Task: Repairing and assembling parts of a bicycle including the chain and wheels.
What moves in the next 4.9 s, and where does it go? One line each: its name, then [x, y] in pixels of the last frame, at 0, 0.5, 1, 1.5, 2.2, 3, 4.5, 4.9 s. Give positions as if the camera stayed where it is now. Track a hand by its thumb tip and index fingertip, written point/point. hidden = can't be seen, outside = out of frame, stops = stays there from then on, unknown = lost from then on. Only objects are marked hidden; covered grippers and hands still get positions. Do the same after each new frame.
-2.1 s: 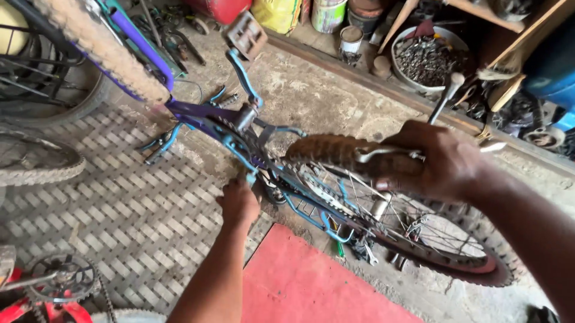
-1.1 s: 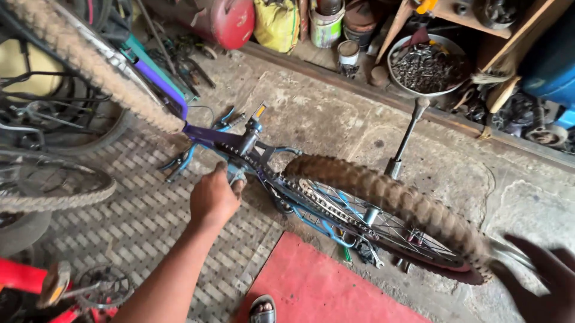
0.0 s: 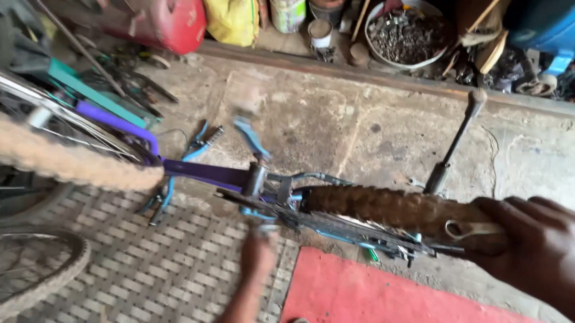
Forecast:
purple and blue bicycle: [292, 196] [305, 196] [336, 197] [333, 198] [340, 178] [356, 169] [370, 184] [373, 183]
long steel ring spanner: [530, 229] [556, 189] [566, 173] [527, 312] [331, 257] [346, 222] [339, 234] [368, 242]
left hand: [272, 228]/[259, 224] [294, 222]/[283, 212] [315, 221]/[294, 198] [305, 171]/[314, 166] [299, 148]/[297, 158] [308, 151]/[297, 160] [306, 153]/[300, 157] [307, 159]/[302, 160]
right hand: [459, 237]/[478, 199] [474, 209]/[475, 166] [499, 186]/[495, 153] [524, 293]/[519, 302] [348, 244]/[358, 235] [344, 218]/[370, 218] [304, 237]/[290, 239] [381, 248]/[365, 239]

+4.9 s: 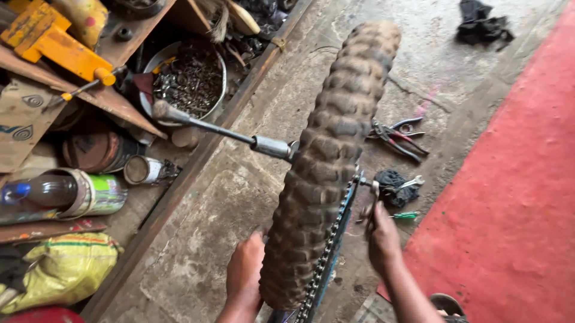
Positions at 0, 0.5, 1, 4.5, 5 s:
purple and blue bicycle: [316, 184] [296, 197] [309, 181] [290, 237] [302, 227]
long steel ring spanner: [373, 211] [355, 203] [365, 198] [390, 49] [418, 38]
left hand: [264, 244]/[264, 249] [254, 245]/[262, 255] [258, 229]/[274, 248] unknown
right hand: [384, 202]/[369, 211] [360, 203]/[349, 210] [364, 205]/[359, 221] [363, 61]/[383, 46] [389, 55]/[400, 37]

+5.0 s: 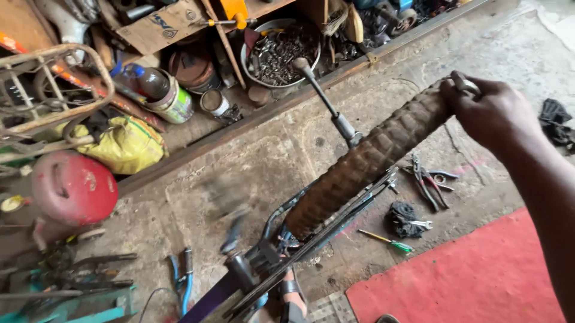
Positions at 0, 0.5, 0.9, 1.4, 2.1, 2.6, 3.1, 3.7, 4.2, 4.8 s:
purple and blue bicycle: [323, 202] [337, 193] [341, 207] [326, 194] [338, 182] [327, 180] [334, 182] [342, 178] stops
long steel ring spanner: [465, 85] [459, 93] [458, 267] [380, 275] [368, 228] [361, 201] [365, 204] [369, 199] [362, 208] [355, 218]
right hand: [441, 88]/[454, 83] [441, 94]/[450, 85] [440, 215]/[442, 223] [376, 237]/[373, 238] [349, 209]/[365, 191] [356, 199]/[360, 189] [365, 204]/[358, 212] [371, 200]/[360, 206] [366, 203]/[356, 210] [358, 226]/[340, 241]

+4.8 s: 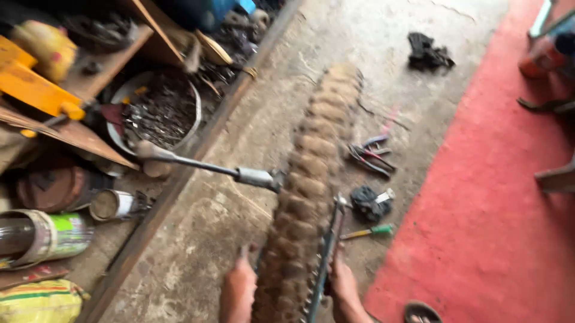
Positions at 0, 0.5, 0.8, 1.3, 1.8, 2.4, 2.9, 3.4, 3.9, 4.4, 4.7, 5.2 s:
purple and blue bicycle: [305, 202] [273, 229] [195, 256] [231, 227] [207, 207] [273, 186] [314, 180] [314, 177] [314, 175] [323, 176] [319, 178] [320, 181]
long steel ring spanner: [336, 238] [395, 182] [76, 224] [221, 215] [232, 197] [231, 193] [226, 193] [232, 195] [226, 195] [236, 205] [252, 212] [269, 205]
left hand: [248, 266]/[253, 247] [195, 250]/[226, 227] [79, 228]/[120, 232] [219, 228]/[222, 205] [232, 220]/[237, 209] [226, 217]/[231, 220] [222, 220]/[230, 221] [223, 217]/[231, 224] [218, 217]/[230, 217] [213, 222]/[245, 216] [234, 232]/[268, 228] [269, 230]/[270, 218]
right hand: [344, 246]/[332, 271] [355, 256]/[331, 260] [176, 190]/[201, 169] [227, 140]/[250, 117] [159, 175]/[172, 132] [234, 78]/[250, 68] [282, 117]/[298, 118] [277, 113]/[291, 112] [280, 105]/[296, 101] [293, 111]/[305, 66] [290, 105]/[307, 75] [288, 107]/[301, 74]

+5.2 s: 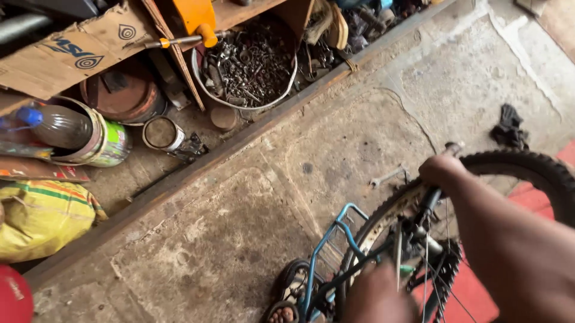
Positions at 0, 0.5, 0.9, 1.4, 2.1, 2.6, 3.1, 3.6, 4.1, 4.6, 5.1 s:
purple and blue bicycle: [431, 249] [428, 239] [441, 260] [509, 283] outside [532, 320] outside outside outside outside outside
long steel ring spanner: [398, 260] [368, 231] [389, 249] [388, 270] [422, 288] [380, 278] [359, 247] [439, 269] [434, 276] [436, 287] [431, 290]
left hand: [402, 290]/[387, 271] [369, 250]/[364, 253] [350, 255]/[347, 255] [380, 286]/[372, 288] [408, 319]/[404, 314] [382, 302]/[375, 290] [359, 265]/[353, 256] [425, 306]/[419, 298] [417, 309]/[416, 310] [423, 321]/[416, 316] [423, 310]/[410, 307]
right hand: [426, 167]/[454, 144] [423, 178]/[427, 166] [448, 165]/[449, 164] [557, 241]/[574, 200] outside outside outside outside outside outside outside

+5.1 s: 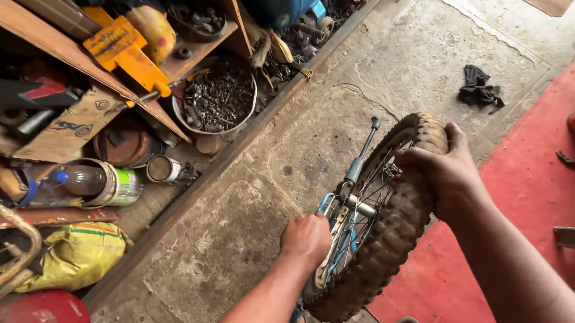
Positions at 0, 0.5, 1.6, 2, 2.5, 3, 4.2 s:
purple and blue bicycle: [368, 220] [371, 210] [379, 217] [374, 218] [375, 224] [376, 223] [418, 237]
long steel ring spanner: [323, 214] [316, 217] [322, 205] [329, 215] [331, 215] [330, 217] [283, 226]
left hand: [312, 227]/[315, 229] [310, 230]/[308, 230] [322, 230]/[317, 232] [318, 238]/[319, 236] [321, 237]/[322, 243] [314, 239]/[320, 247] [291, 248]/[289, 246]
right hand: [401, 154]/[446, 121] [404, 152]/[450, 115] [410, 154]/[455, 120] [406, 156]/[450, 122] [408, 159]/[453, 132] [411, 159]/[427, 148] [462, 167]/[471, 156]

